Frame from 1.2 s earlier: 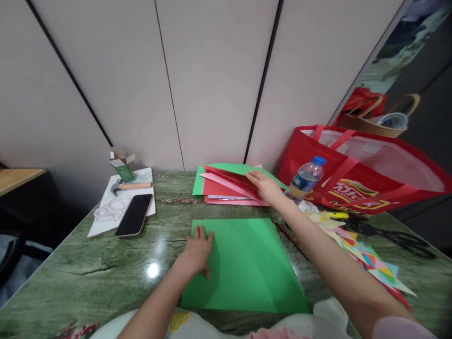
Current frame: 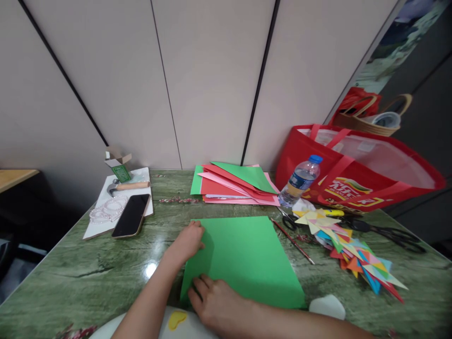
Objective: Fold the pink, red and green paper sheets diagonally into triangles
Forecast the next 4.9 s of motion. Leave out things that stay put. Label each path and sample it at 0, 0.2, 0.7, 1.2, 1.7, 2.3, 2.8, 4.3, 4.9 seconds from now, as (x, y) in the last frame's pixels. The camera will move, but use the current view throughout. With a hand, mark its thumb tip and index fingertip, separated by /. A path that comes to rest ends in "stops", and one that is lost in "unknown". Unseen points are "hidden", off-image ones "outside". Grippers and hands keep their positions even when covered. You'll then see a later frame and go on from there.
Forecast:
green paper sheet: (240, 259) (240, 259) (239, 258) (241, 253) (227, 254) (228, 247) (226, 242) (238, 242) (240, 241)
left hand: (201, 246)/(204, 238) (201, 247)/(204, 239) (201, 246)/(204, 239) (203, 238)/(203, 238) (199, 222)/(198, 225) (208, 238)/(206, 227) (198, 234)/(204, 226) (207, 232)/(216, 222) (208, 234)/(216, 222)
right hand: (198, 309)/(193, 298) (197, 305)/(191, 297) (199, 306)/(195, 299) (209, 272)/(199, 276) (228, 243)/(221, 240) (235, 231)/(228, 229) (231, 232)/(226, 231) (242, 218)/(241, 221) (245, 217)/(241, 217)

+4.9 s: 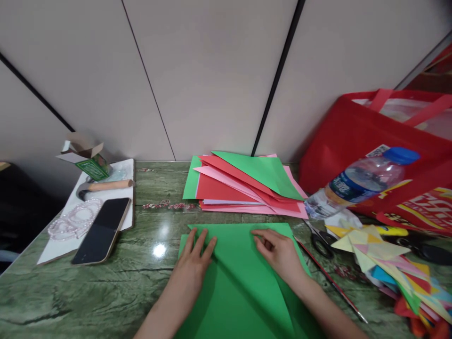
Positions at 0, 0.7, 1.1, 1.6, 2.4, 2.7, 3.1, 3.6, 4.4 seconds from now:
left hand: (204, 256)/(215, 240) (206, 257)/(213, 237) (206, 259)/(211, 238) (206, 259)/(209, 236) stops

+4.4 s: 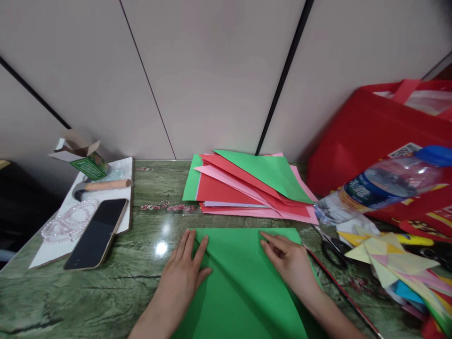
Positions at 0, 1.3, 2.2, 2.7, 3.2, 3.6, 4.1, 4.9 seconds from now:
green paper sheet: (251, 270) (251, 271) (253, 270) (249, 259) (249, 264) (254, 265) (250, 267) (248, 273)
left hand: (206, 264)/(207, 239) (208, 266)/(206, 239) (212, 280)/(209, 241) outside/(275, 302) outside outside/(255, 284) (202, 259)/(197, 225) outside
right hand: (264, 242)/(258, 234) (263, 243)/(256, 237) (262, 246)/(257, 236) (261, 257)/(258, 242) (276, 285)/(263, 253) (274, 282)/(263, 250) (274, 283)/(263, 249) (275, 282)/(260, 245)

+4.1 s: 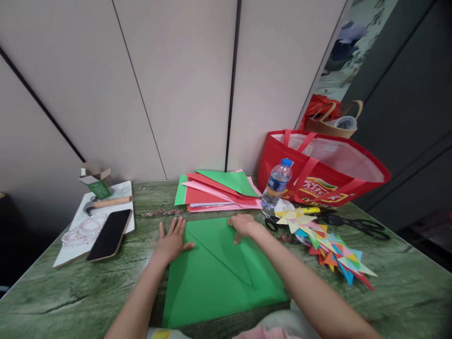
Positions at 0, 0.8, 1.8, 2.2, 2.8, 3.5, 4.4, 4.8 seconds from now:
green paper sheet: (225, 242) (221, 241) (220, 223) (278, 36) (230, 183) stops
green paper sheet: (208, 287) (208, 287) (208, 287) (208, 287) (208, 287) (226, 266) (226, 264) (220, 256)
left hand: (192, 243)/(187, 221) (241, 310)/(248, 264) (190, 233)/(193, 231) (193, 254)/(196, 236) (198, 270)/(201, 237) (173, 241)/(175, 228) (169, 235)/(170, 229) (184, 228)/(189, 220)
right hand: (238, 246)/(232, 230) (239, 246)/(230, 228) (232, 233)/(220, 228) (301, 70)/(282, 39) (218, 217)/(210, 211) (186, 335)/(183, 314) (200, 299)/(186, 288) (224, 244)/(223, 229)

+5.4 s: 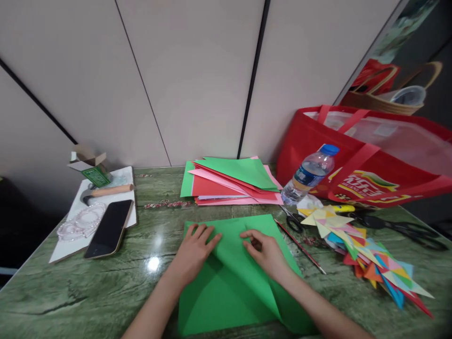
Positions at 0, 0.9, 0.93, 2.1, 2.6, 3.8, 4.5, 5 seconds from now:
green paper sheet: (237, 259) (238, 259) (238, 259) (241, 253) (243, 251) (237, 236) stops
left hand: (207, 245)/(221, 235) (212, 250)/(233, 238) (213, 251)/(234, 240) (223, 252)/(233, 237) (240, 267)/(246, 250) (212, 252)/(211, 228) stops
right hand: (245, 241)/(240, 240) (237, 232)/(234, 232) (236, 232)/(233, 232) (242, 235)/(236, 232) (239, 232)/(237, 234) (247, 225)/(244, 221) stops

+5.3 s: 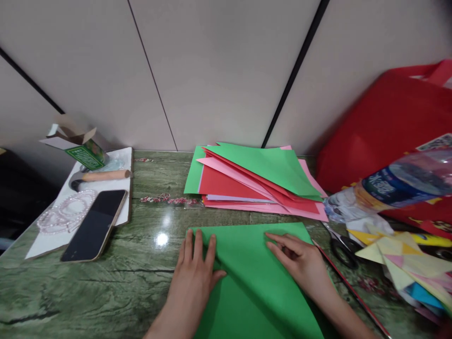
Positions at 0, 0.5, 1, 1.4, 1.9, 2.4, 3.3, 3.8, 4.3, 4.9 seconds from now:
green paper sheet: (261, 272) (260, 271) (260, 271) (260, 272) (260, 272) (260, 270) (261, 269) (261, 268) (267, 279) (267, 279)
left hand: (217, 268)/(214, 238) (216, 266)/(212, 238) (215, 269)/(212, 238) (214, 271)/(212, 239) (215, 272)/(212, 239) (213, 270)/(212, 238) (211, 265)/(211, 235) (211, 263)/(212, 236) (215, 269)/(214, 238) (239, 303)/(239, 252)
right hand: (270, 245)/(264, 237) (270, 242)/(264, 231) (271, 243)/(264, 232) (270, 245)/(265, 233) (270, 244)/(265, 233) (270, 244)/(264, 233) (271, 240)/(263, 230) (269, 240)/(261, 227) (272, 262)/(263, 230) (279, 272)/(267, 240)

